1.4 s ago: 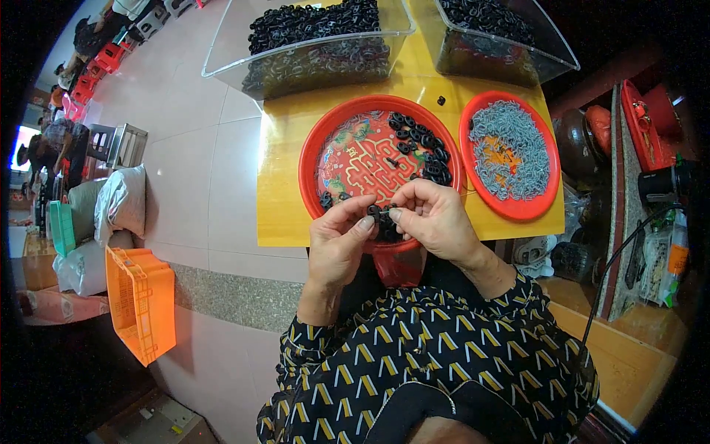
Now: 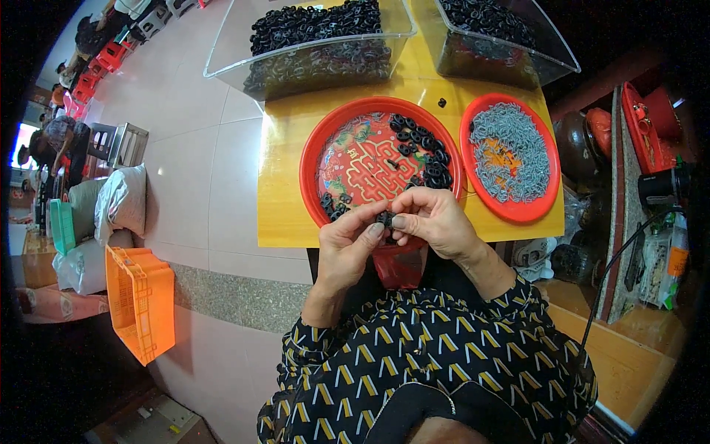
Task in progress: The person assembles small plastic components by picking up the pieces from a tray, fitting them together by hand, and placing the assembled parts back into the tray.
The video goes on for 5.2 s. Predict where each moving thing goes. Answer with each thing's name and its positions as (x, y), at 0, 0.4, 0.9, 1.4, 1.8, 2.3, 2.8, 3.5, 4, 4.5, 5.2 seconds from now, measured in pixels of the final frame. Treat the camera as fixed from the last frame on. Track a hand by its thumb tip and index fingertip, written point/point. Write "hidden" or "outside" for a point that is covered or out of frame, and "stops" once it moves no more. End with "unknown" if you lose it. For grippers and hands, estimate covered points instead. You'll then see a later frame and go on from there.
left hand: (381, 227)/(384, 202) (386, 230)/(389, 205) (386, 230)/(389, 207) (385, 239)/(386, 216) (392, 235)/(396, 217) (390, 232)/(388, 206) (387, 237)/(388, 211) (385, 230)/(382, 204) (388, 229)/(378, 209) (390, 232)/(386, 210) (392, 230)/(380, 202)

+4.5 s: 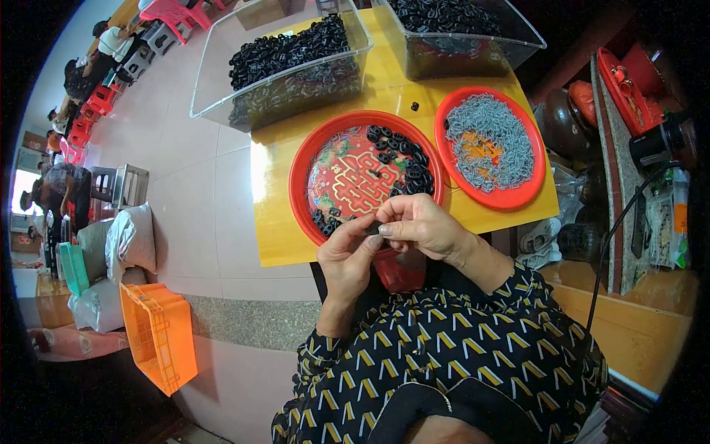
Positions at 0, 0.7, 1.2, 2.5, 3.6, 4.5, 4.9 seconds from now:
left hand: (378, 238)/(371, 217) (379, 235)/(365, 211) (375, 240)/(358, 216) (361, 235)/(351, 218) (377, 233)/(379, 224) (375, 237)/(374, 226) (375, 235)/(374, 228)
right hand: (383, 228)/(381, 226) (386, 226)/(380, 224) (380, 226)/(381, 226) (498, 61)/(502, 57) (395, 221)/(390, 219) (391, 222)/(385, 229) (392, 224)/(384, 227)

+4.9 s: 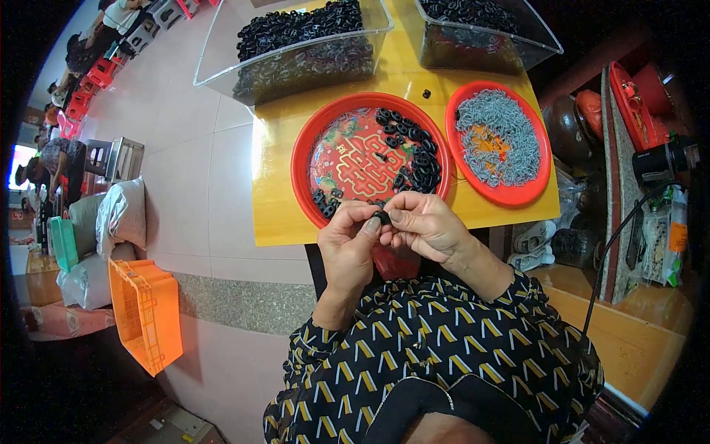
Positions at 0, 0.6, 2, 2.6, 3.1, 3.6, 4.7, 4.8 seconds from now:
left hand: (379, 221)/(378, 212) (367, 212)/(368, 203) (372, 209)/(373, 197) (326, 206)/(322, 197) (362, 160)/(363, 152) (355, 168)/(357, 156) (358, 193)/(358, 191) (358, 193)/(357, 191)
right hand: (397, 210)/(388, 212) (391, 202)/(378, 203) (388, 208)/(383, 201) (415, 115)/(412, 109) (409, 151)/(407, 145) (409, 172)/(403, 164) (368, 196)/(362, 194) (367, 196)/(362, 195)

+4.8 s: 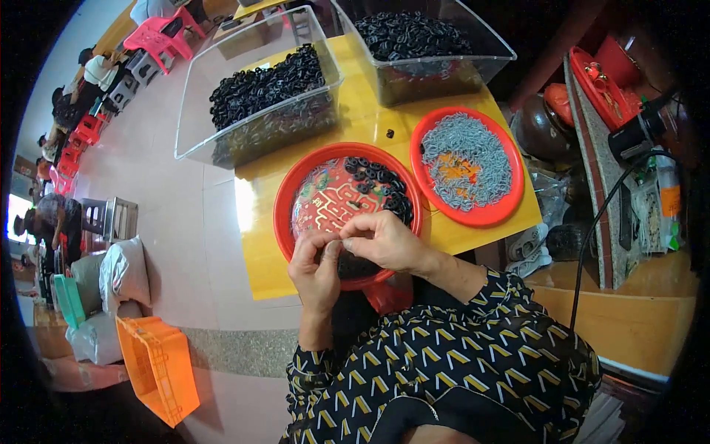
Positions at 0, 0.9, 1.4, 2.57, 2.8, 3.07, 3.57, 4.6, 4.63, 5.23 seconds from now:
small black plastic insert: hidden hidden (363, 225) (361, 249) (361, 250) (362, 251) (367, 244) (392, 225) (393, 225) (378, 236)
black plastic oval ring: hidden hidden hidden hidden hidden hidden hidden (319, 252) (321, 253) (343, 247)
small metal pin: (341, 239) hidden hidden (355, 249) (357, 249) hidden hidden hidden hidden hidden
left hand: (338, 241)/(338, 239) (335, 244)/(336, 245) (344, 256)/(343, 250) (352, 254)/(345, 242) (354, 255)/(348, 243) (356, 257)/(354, 247) (359, 253)/(359, 248) (315, 258)/(313, 249) (317, 259)/(315, 250) (341, 250)/(338, 237)
right hand: (347, 243)/(343, 242) (351, 217)/(348, 213) (367, 223)/(365, 220) (366, 254)/(361, 247) (368, 254)/(364, 250) (366, 254)/(363, 253) (371, 246)/(367, 243) (395, 228)/(394, 229) (395, 228)/(394, 229) (383, 239)/(379, 235)

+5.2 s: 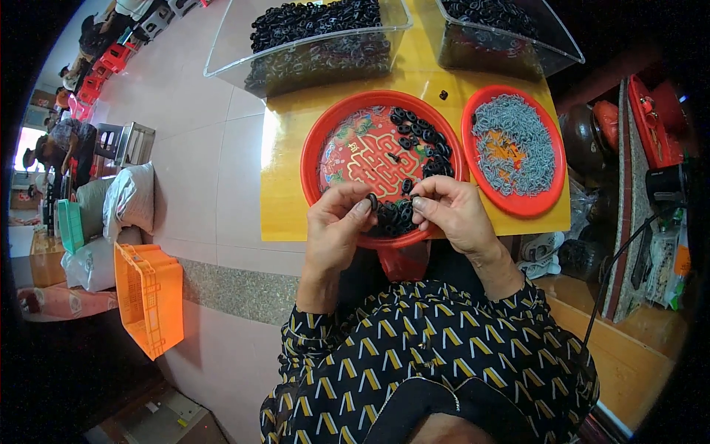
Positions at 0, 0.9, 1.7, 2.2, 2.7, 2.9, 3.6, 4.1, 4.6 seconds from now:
small black plastic insert: (412, 198) (399, 200) (400, 190) (402, 201) (397, 208) (397, 209) (393, 213) (394, 222) (395, 222)
black plastic oval ring: (372, 202) (374, 208) (381, 208) (374, 213) (377, 212) (382, 213) (388, 215) (391, 223) (393, 222)
left hand: (369, 205)/(368, 190) (372, 215)/(371, 196) (378, 216)/(374, 197) (378, 224)/(373, 201) (378, 223)/(374, 200) (382, 225)/(378, 202) (391, 226)/(386, 205) (390, 232)/(390, 212) (394, 231)/(392, 214)
right hand: (417, 202)/(412, 197) (401, 205)/(401, 197) (407, 192)/(404, 187) (405, 203)/(405, 200) (398, 216)/(402, 212) (398, 214)/(402, 210) (397, 216)/(399, 213) (401, 224)/(400, 218) (398, 224)/(402, 219)

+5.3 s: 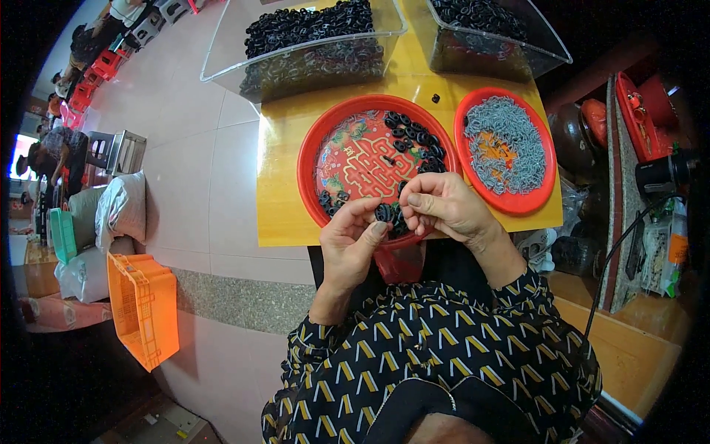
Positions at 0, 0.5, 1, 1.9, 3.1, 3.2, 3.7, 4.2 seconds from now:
left hand: (385, 224)/(378, 200) (390, 234)/(387, 210) (388, 224)/(380, 199) (337, 235)/(330, 219) (354, 155)/(362, 139) (357, 166)/(364, 152) (337, 177)/(340, 166) (353, 171)/(352, 164)
right hand: (410, 198)/(405, 202) (397, 214)/(396, 219) (404, 200)/(400, 206) (491, 253)/(487, 252) (464, 208)/(458, 204) (466, 205)/(460, 202) stops

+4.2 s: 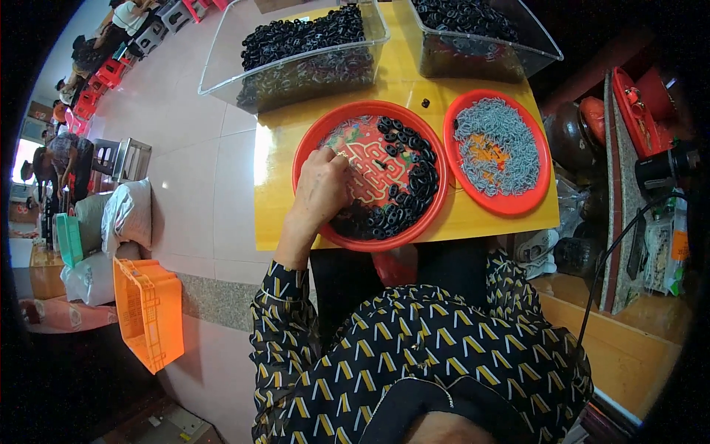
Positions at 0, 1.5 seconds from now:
right hand: (466, 209)/(459, 202) (383, 211)/(379, 205)

